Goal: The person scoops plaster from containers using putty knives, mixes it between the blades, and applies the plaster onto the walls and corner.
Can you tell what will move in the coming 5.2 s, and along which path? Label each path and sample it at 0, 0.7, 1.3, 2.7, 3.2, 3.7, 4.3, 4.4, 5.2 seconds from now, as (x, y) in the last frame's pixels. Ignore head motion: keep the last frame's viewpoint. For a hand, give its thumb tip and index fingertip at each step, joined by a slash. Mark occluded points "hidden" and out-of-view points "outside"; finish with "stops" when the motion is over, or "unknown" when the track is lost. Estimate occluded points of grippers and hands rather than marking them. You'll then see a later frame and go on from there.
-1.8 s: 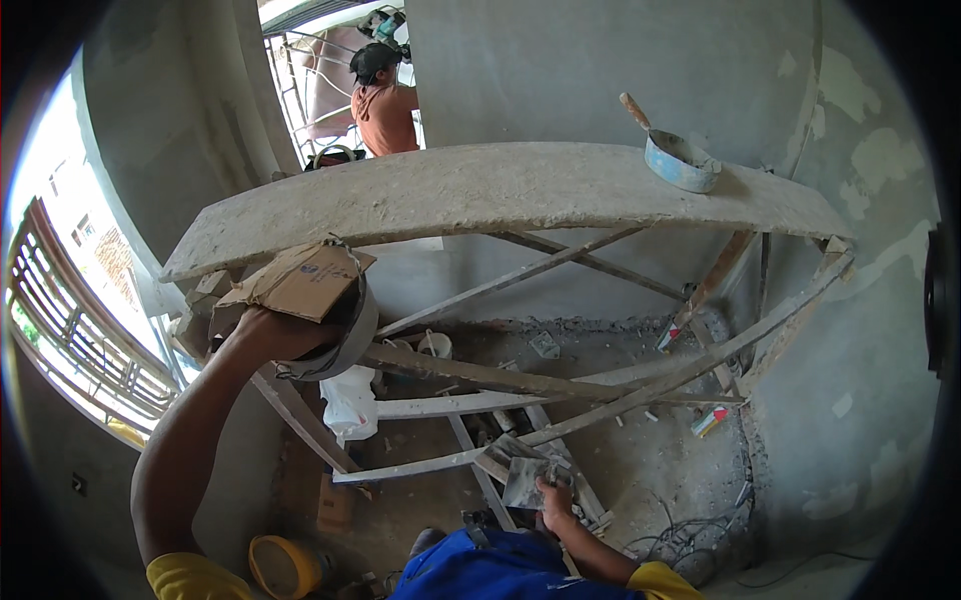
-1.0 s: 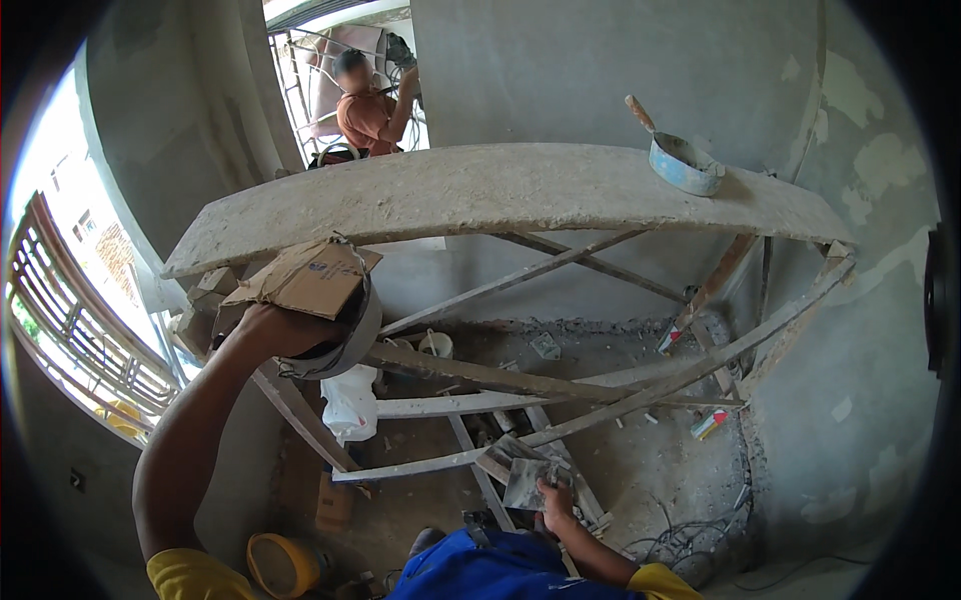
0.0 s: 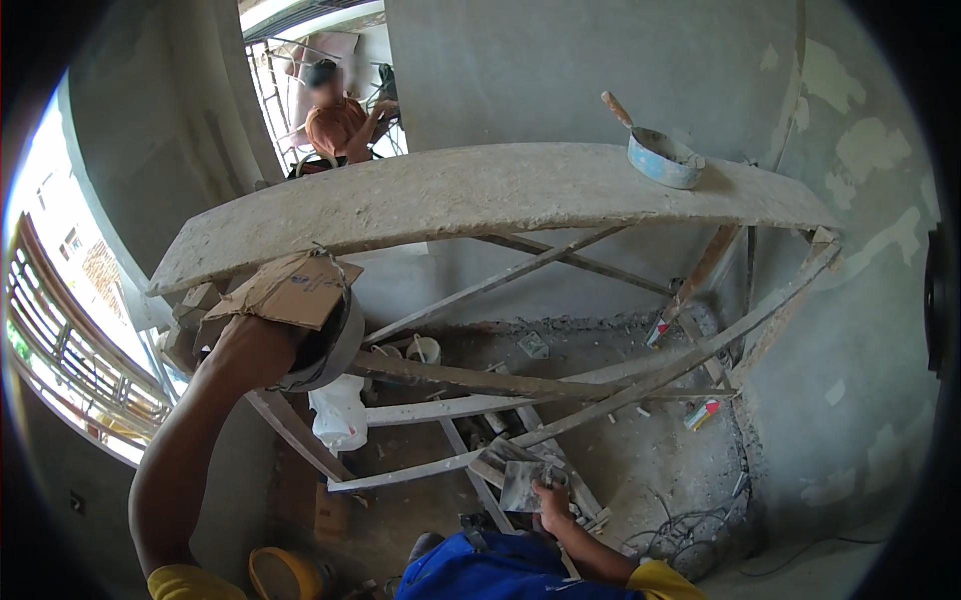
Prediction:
wide putty knife with wooden handle: (503, 463) (514, 470) (614, 421) (400, 445) (512, 386) (593, 281) (598, 253) stops
small metal putty knife: (526, 486) (531, 495) (622, 473) (568, 135) (564, 137) (560, 151) (562, 159) (565, 161) (579, 143)
light blue plaster dipper with handle: (665, 159) (665, 159) (665, 159) (591, 168) (567, 182) stops
left hand: (310, 327)/(305, 307) (567, 300)/(522, 274) (584, 460)/(550, 435) (357, 452)/(370, 440) (511, 403)/(478, 368) (601, 280)/(569, 257) (603, 254)/(569, 237) (603, 254)/(569, 238) (606, 258)/(573, 247)
right hand: (534, 478)/(533, 475) (542, 490)/(540, 487) (639, 475)/(635, 456) (590, 128)/(591, 123) (578, 124)/(573, 108) (576, 138)/(568, 132) (559, 152)/(558, 148) (557, 151)/(558, 148) (578, 107)/(582, 122)

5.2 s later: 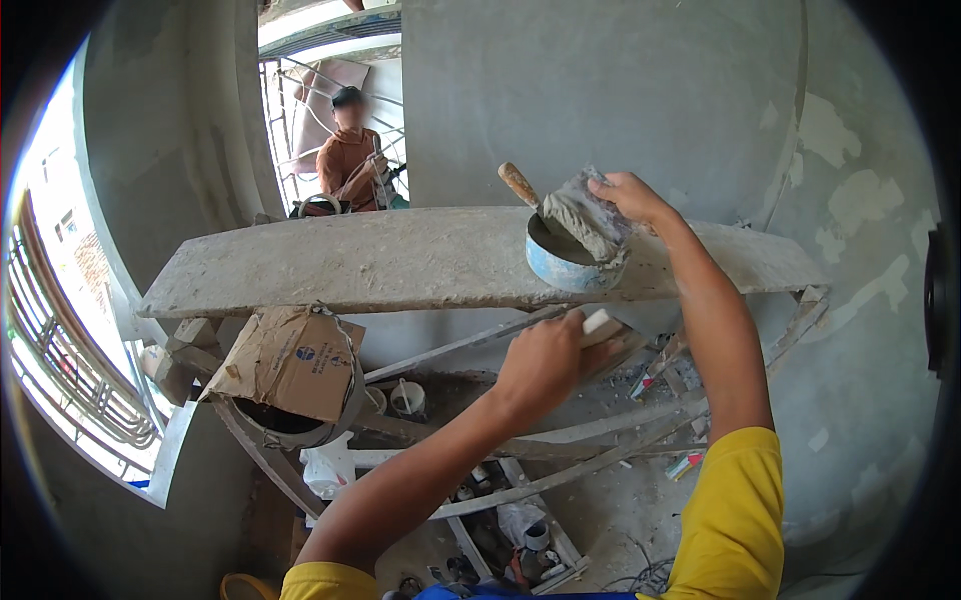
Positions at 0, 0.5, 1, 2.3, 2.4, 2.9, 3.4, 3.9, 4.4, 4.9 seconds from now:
wide putty knife with wooden handle: (604, 336) (530, 466) (342, 584) outside outside outside hidden hidden hidden hidden
small metal putty knife: (587, 214) (640, 280) (349, 575) (201, 559) (191, 545) (158, 549) (156, 570) hidden (120, 566) (128, 574)
left hand: (609, 341)/(577, 326) (489, 423)/(520, 427) (304, 548)/(334, 541) outside outside unknown
right hand: (589, 178)/(591, 191) (657, 285)/(654, 261) (373, 576)/(384, 587) (195, 550)/(192, 545) (188, 539)/(185, 534) (154, 543)/(153, 543) (158, 571)/(156, 569) unknown

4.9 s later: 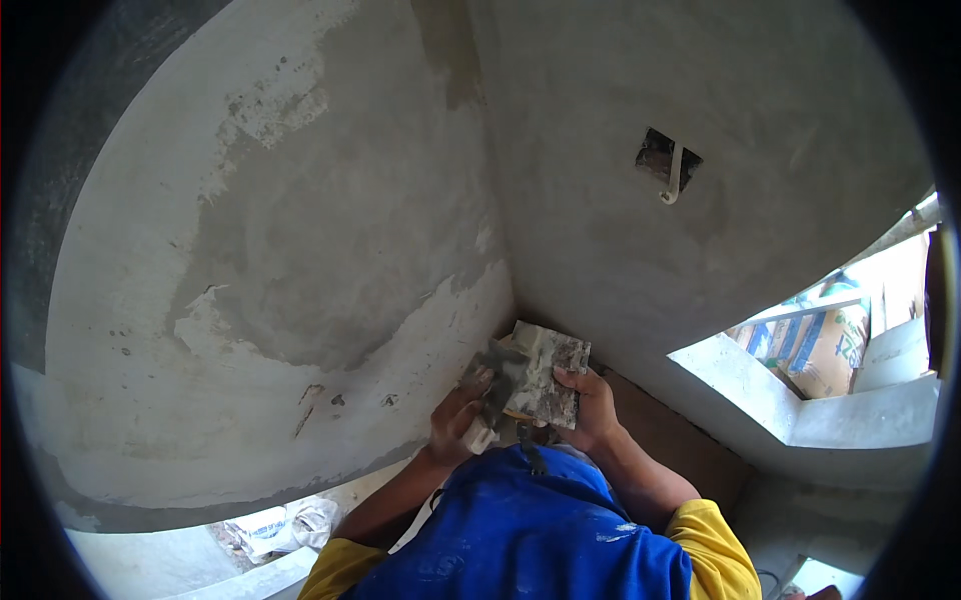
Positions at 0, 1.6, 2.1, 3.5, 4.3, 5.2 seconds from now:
wide putty knife with wooden handle: (488, 387) (442, 441) (244, 397) (241, 402) (235, 418) (241, 404)
small metal putty knife: (548, 376) (540, 433) (509, 164) (475, 181) (446, 132) (473, 181)
left hand: (488, 410)/(482, 395) (408, 408)/(418, 389) (207, 420)/(185, 401) (246, 411)/(189, 392) (210, 430)/(180, 405) (214, 424)/(182, 394)
right hand: (559, 369)/(539, 351) (568, 440)/(534, 432) (514, 183)/(517, 156) (491, 196)/(484, 165) (462, 146)/(458, 108) (480, 186)/(474, 157)

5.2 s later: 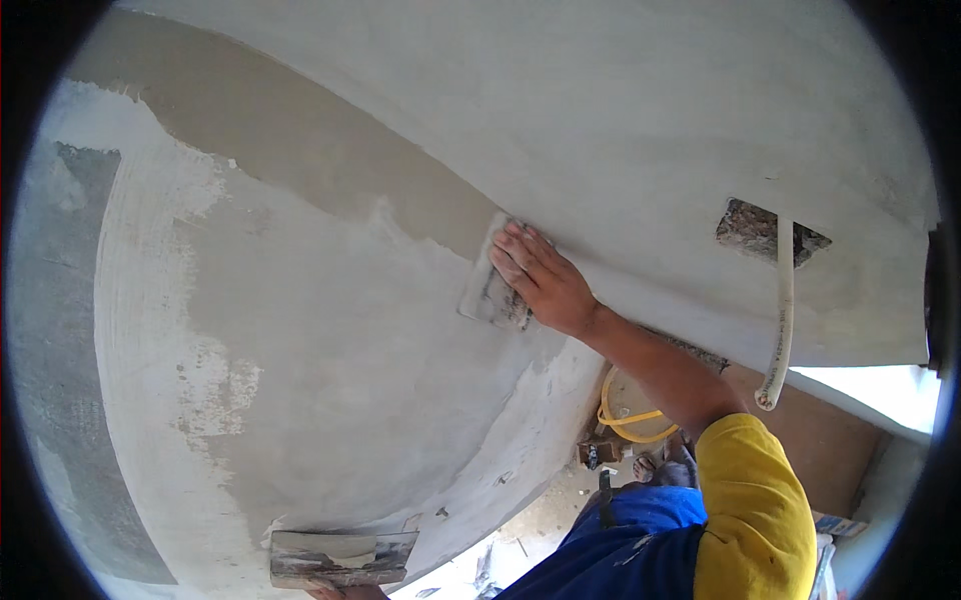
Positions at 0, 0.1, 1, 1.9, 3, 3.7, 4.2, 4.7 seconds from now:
wide putty knife with wooden handle: (341, 558) (338, 564) (342, 557) (478, 477) (315, 510) (342, 524) (352, 523) (325, 512)
small metal putty knife: (503, 274) (516, 290) (504, 278) (624, 376) (605, 350) (594, 321) (586, 313) (559, 304)
left hand: (320, 586)/(290, 556) (315, 587)/(290, 557) (312, 580)/(297, 552) (444, 497)/(426, 479) (305, 544)/(263, 535) (298, 551)/(257, 555) (295, 549)/(254, 548) (276, 529)/(251, 525)
right hand: (516, 273)/(491, 247) (535, 286)/(514, 262) (514, 286)/(484, 265) (627, 393)/(608, 367) (602, 357)/(602, 346) (592, 322)/(599, 317) (586, 311)/(586, 312) (566, 313)/(573, 298)

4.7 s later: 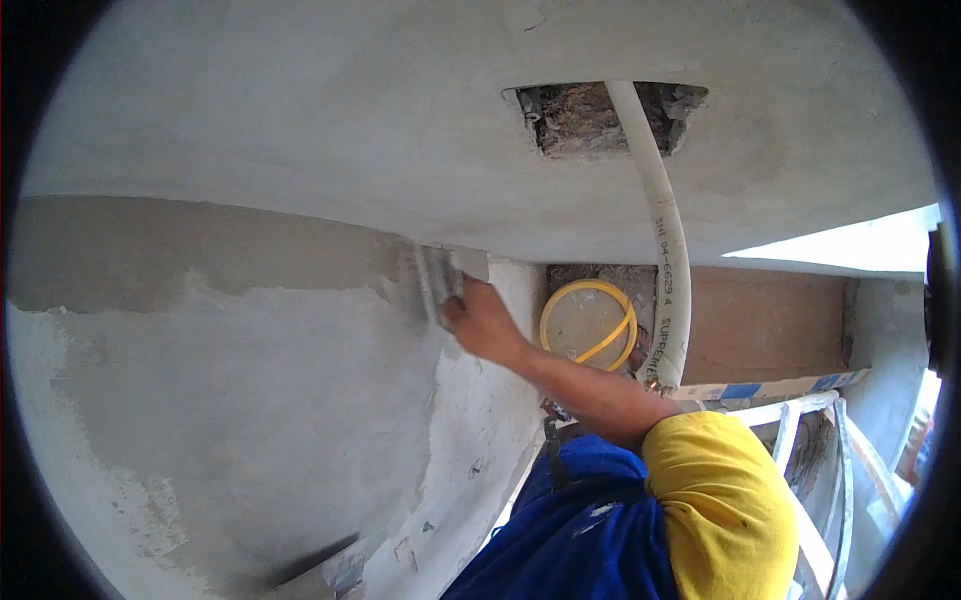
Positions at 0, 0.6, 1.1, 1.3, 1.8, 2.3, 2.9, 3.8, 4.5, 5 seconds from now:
wide putty knife with wooden handle: (326, 574) (335, 577) (336, 579) (327, 574) (306, 574) (337, 568) (308, 569) (521, 439) (534, 418) (562, 405)
small metal putty knife: (440, 285) (496, 281) (440, 279) (400, 272) (497, 281) (497, 275) (369, 276) (582, 410) (608, 303) (591, 307)
left hand: outside outside outside outside outside outside outside (487, 415)/(511, 391) (508, 436)/(507, 422) (542, 418)/(542, 408)
right hand: (450, 293)/(454, 273) (485, 285)/(483, 281) (431, 283)/(433, 279) (390, 291)/(402, 271) (497, 285)/(499, 272) (481, 285)/(475, 280) (372, 310)/(377, 273) (596, 426)/(569, 414) (615, 301)/(606, 297) (597, 303)/(582, 298)

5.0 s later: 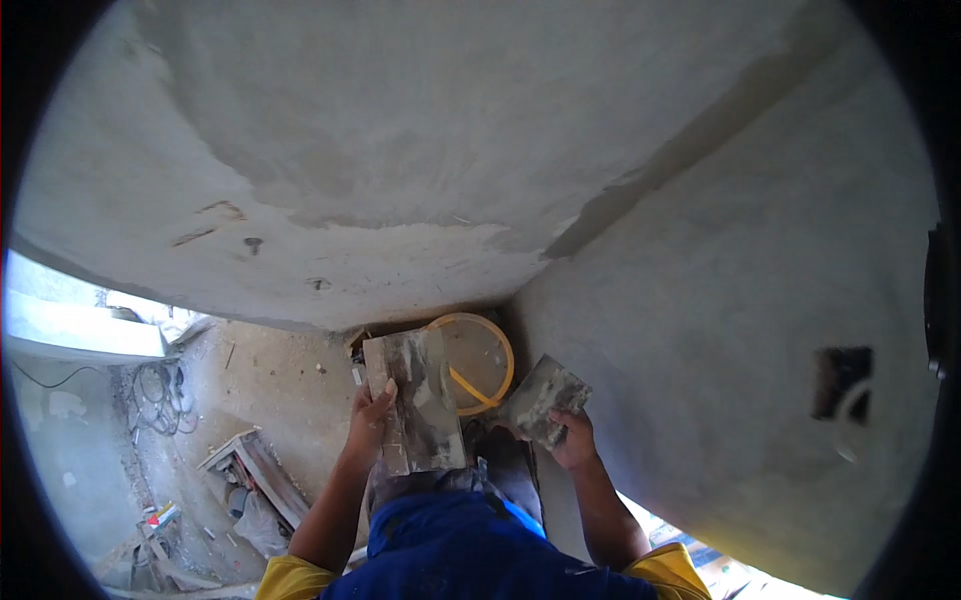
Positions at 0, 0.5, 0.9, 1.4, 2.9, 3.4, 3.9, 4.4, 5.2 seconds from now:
wide putty knife with wooden handle: (414, 400) (444, 386) (436, 370) (470, 395) (400, 364) (402, 351) (413, 357) (413, 359) (420, 372)
small metal putty knife: (544, 400) (536, 392) (525, 393) (524, 392) (603, 224) (619, 213) (723, 149) (747, 153) (430, 408)
left hand: (390, 381)/(398, 371) (431, 379)/(431, 369) (424, 380)/(420, 356) (461, 411)/(454, 398) (380, 350)/(390, 339) (383, 345)/(390, 333) (399, 348)/(405, 336) (401, 354)/(408, 344) (400, 346)/(425, 344)
right hand: (556, 409)/(548, 385) (550, 402)/(533, 384) (543, 398)/(527, 380) (542, 391)/(526, 373) (624, 233)/(651, 211) (639, 233)/(667, 209) (722, 191)/(765, 158) (737, 194)/(799, 178) (449, 403)/(426, 394)

